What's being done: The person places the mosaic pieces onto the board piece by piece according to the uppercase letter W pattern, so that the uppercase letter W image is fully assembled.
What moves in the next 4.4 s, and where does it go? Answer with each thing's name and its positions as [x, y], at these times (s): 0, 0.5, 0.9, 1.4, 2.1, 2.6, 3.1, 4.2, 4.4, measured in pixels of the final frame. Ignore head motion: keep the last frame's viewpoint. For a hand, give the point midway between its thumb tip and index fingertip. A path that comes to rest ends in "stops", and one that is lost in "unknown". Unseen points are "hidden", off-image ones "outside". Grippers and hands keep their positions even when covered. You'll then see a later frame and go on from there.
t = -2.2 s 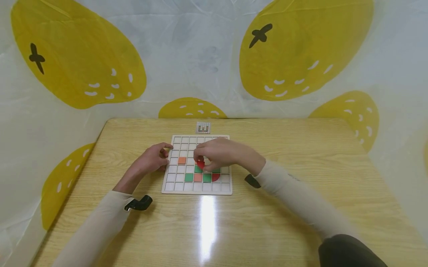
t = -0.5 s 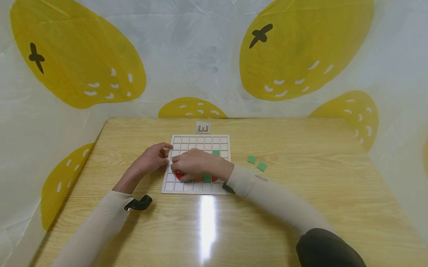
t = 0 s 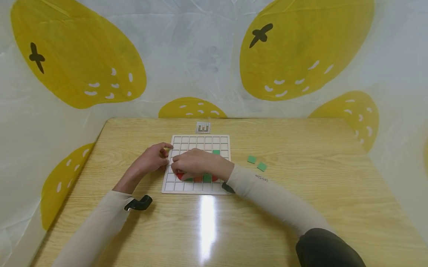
right hand: [184, 179] [190, 173] [203, 169] [222, 163] [243, 158] [254, 158] [261, 159] [257, 163] [257, 163]

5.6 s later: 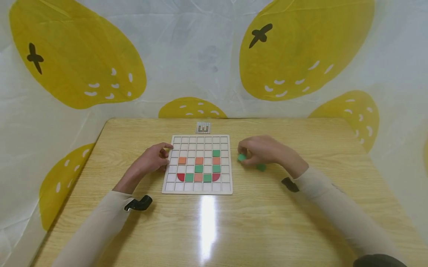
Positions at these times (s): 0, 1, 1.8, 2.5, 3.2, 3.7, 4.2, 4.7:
green square mosaic piece: [241, 158] [220, 159] [207, 160] [194, 165] [184, 167] stops
right hand: [247, 160] [226, 161] [211, 162] [198, 166] [188, 167] [186, 168] [185, 168] [200, 162]

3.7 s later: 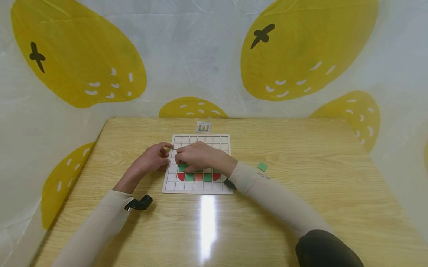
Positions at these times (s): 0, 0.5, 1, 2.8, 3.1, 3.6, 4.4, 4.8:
right hand: [187, 169] [187, 169] [201, 163] [260, 164] [267, 166] [270, 168] [266, 170] [266, 171]

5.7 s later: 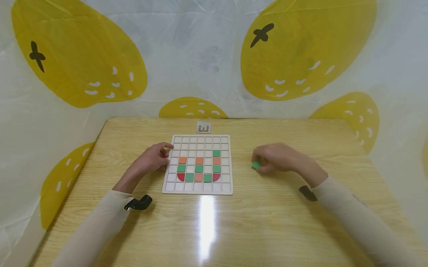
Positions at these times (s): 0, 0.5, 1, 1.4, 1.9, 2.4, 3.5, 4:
green square mosaic piece: [256, 165] [249, 159] [237, 155] [224, 153] [209, 153] [198, 153] [186, 152] [183, 152]
right hand: [261, 169] [255, 162] [242, 156] [229, 154] [213, 155] [202, 154] [190, 154] [188, 153]

